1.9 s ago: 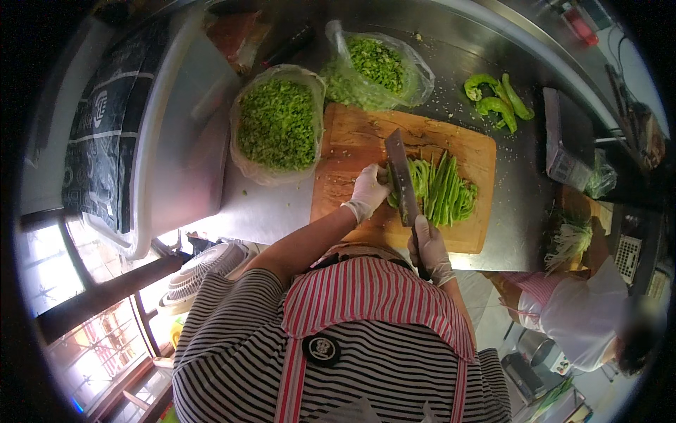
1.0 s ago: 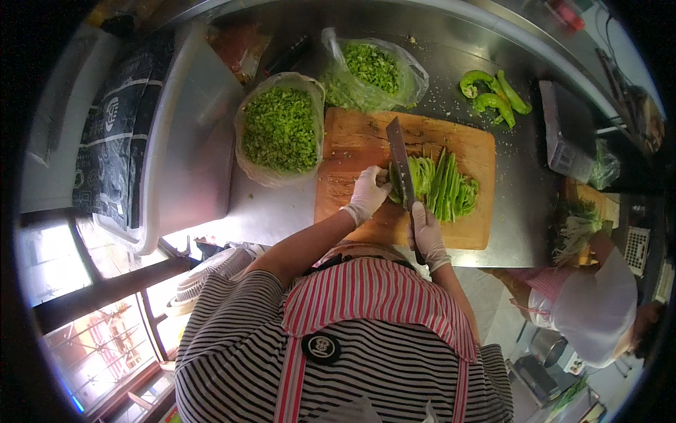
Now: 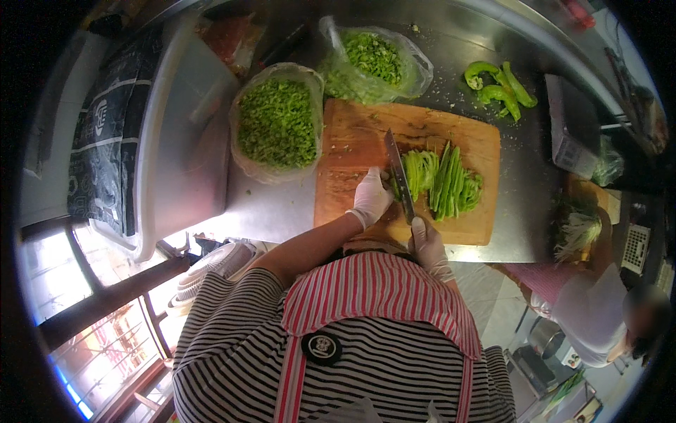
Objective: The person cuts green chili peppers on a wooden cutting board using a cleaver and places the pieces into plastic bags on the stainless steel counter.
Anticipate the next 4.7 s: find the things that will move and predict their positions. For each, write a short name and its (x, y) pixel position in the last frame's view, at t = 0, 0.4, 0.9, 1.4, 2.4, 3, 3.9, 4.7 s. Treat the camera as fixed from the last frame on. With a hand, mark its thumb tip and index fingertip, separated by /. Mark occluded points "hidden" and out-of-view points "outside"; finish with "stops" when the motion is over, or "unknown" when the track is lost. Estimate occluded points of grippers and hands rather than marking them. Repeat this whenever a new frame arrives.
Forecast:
cleaver: (401, 185) (399, 185) (432, 181) (486, 193) (498, 194) (417, 179) (417, 177) (403, 181)
green chili pepper: (502, 95) (502, 95) (502, 95) (502, 95) (388, 137) (389, 201) (389, 190) (372, 188)
bunch of green pepper strips: (449, 182) (449, 182) (447, 182) (464, 186) (457, 185) stops
left hand: (388, 187)/(382, 176) (386, 189)/(381, 180) (398, 177)/(389, 150) (450, 178)/(450, 150) (390, 158)/(374, 139) (404, 164)/(397, 132) (396, 152)/(389, 128) (395, 138)/(397, 117)
right hand: (415, 218)/(407, 220) (411, 217)/(406, 221) (442, 224)/(437, 216) (485, 219)/(479, 218) (493, 224)/(480, 228) (423, 216)/(416, 222) (425, 214)/(415, 226) (403, 217)/(399, 216)

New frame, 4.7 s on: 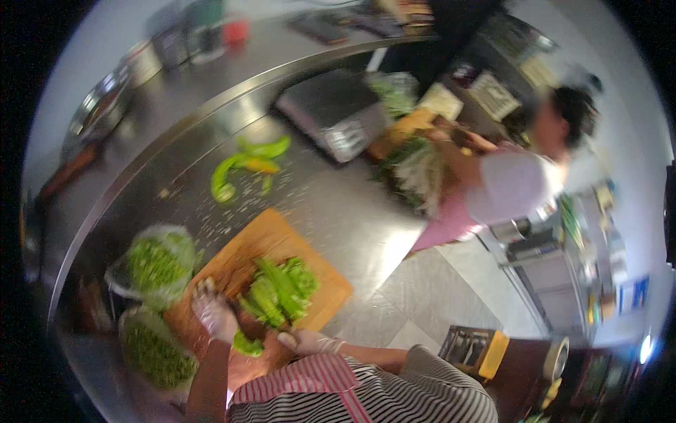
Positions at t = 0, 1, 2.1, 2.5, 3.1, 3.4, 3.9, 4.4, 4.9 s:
green chili pepper: (243, 341) (235, 334) (242, 317) stops
left hand: (220, 295)/(207, 278) (207, 278)/(196, 269) (260, 333)/(248, 320) (262, 330)/(247, 318) stops
right hand: (280, 337)/(283, 333) (289, 329)/(291, 331) (291, 323)/(295, 326) (289, 331)/(292, 327) (284, 318)/(293, 323) (285, 328)/(291, 329) (281, 321)/(290, 325) (284, 327)/(291, 333) (278, 327)/(287, 334)

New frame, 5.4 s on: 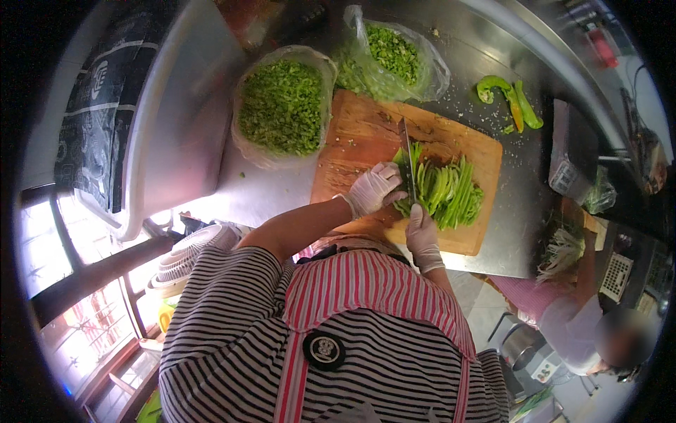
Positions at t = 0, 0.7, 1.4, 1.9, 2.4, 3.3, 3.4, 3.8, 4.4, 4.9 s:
cleaver: (410, 171) (411, 174) (404, 182) (405, 183) (403, 173) (400, 179) (400, 178) (400, 188) (390, 184) (476, 202)
left hand: (400, 193)/(398, 180) (395, 180)/(381, 167) (394, 184)/(383, 175) (393, 177)/(383, 169) (396, 182)/(386, 175) (388, 183)/(382, 174) (387, 184)/(383, 174) (387, 183)/(380, 172) (382, 190)/(377, 176) (415, 178)/(402, 142)
right hand: (413, 207)/(412, 207) (423, 206)/(414, 215) (410, 219)/(410, 219) (415, 220)/(409, 224) (411, 208)/(406, 212) (405, 214)/(402, 218) (407, 213)/(402, 219) (412, 225)/(406, 224) (399, 222)/(399, 219) (465, 237)/(468, 227)

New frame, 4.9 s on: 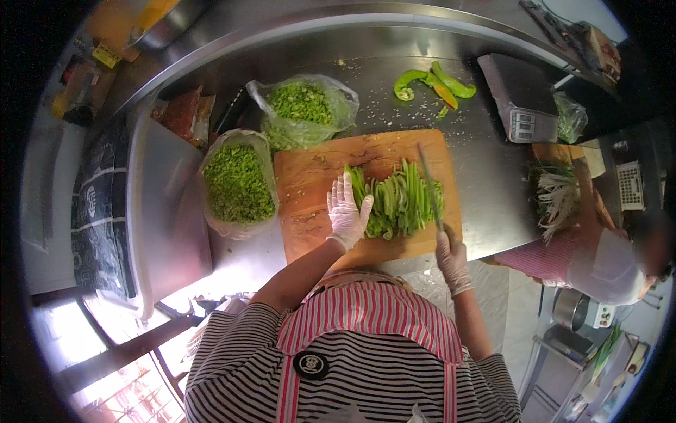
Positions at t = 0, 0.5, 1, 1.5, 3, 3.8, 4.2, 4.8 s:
cleaver: (433, 196) (414, 202) (391, 211) (388, 211) (396, 192) (462, 189) (459, 192) (421, 203)
bunch of green pepper strips: (399, 201) (393, 198) (375, 198) (379, 195) (357, 195) (360, 194) stops
left hand: (370, 200)/(343, 174) (395, 198)/(380, 163) (397, 190)/(378, 155) (391, 169)/(369, 152) (384, 182)/(372, 166) (422, 174)/(407, 152) (425, 222)/(424, 198) (391, 192)/(388, 169)
right hand: (434, 232)/(439, 222) (394, 238)/(409, 224) (357, 229)/(369, 223) (349, 232)/(355, 226) (409, 216)/(408, 217) (470, 220)/(457, 218) (466, 221)/(454, 222) (420, 237)/(416, 228)

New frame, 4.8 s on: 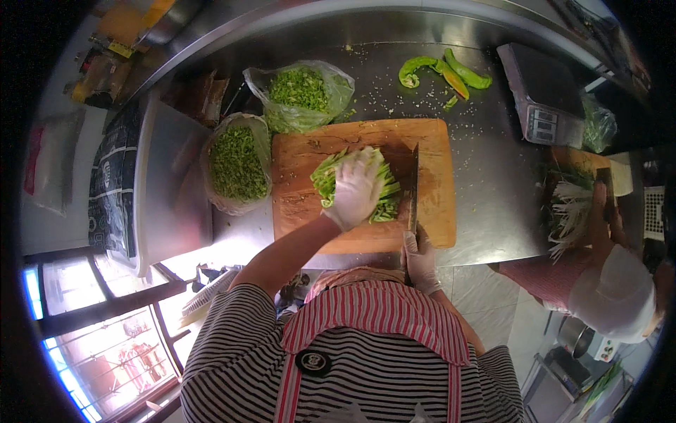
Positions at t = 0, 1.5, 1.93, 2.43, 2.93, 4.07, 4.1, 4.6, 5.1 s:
cleaver: (414, 196) (392, 179) (397, 175) (383, 185) (390, 179) (381, 185) (381, 182) (385, 193) (388, 181)
left hand: (381, 181)/(380, 157) (375, 166)/(365, 148) (376, 170)/(366, 151) (371, 174)/(366, 154) (376, 168)/(370, 152) (369, 172)/(366, 159) (369, 171)/(366, 158) (367, 170)/(365, 157) (368, 163)/(363, 153)
right hand: (407, 232)/(408, 222) (402, 212)/(403, 201) (411, 210)/(408, 207) (401, 227)/(403, 220) (405, 211)/(405, 206) (394, 218)/(395, 209) (395, 216)/(396, 208) (399, 227)/(399, 219) (401, 216)/(400, 215)

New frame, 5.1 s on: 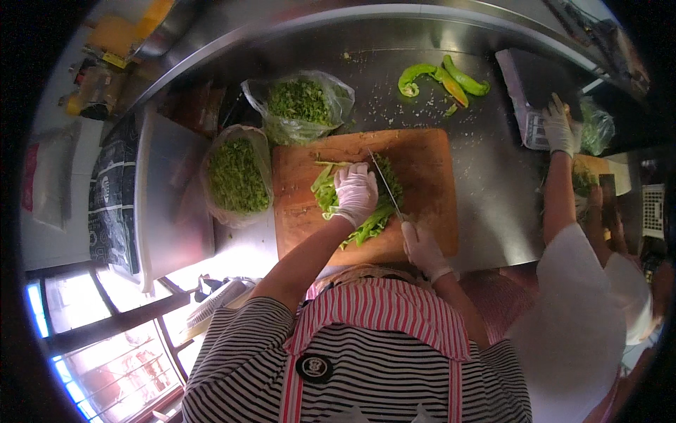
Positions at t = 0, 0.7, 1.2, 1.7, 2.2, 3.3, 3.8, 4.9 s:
cleaver: (390, 192) (409, 220) (384, 221) (376, 212) (383, 223) (384, 197) (385, 190) (380, 201)
right hand: (404, 227)/(402, 225) (394, 250)/(405, 245) (350, 230)/(357, 227) (320, 224)/(334, 214) (334, 255)/(338, 246) (401, 237)/(401, 226) (399, 225)/(399, 219) (395, 241)/(394, 234)

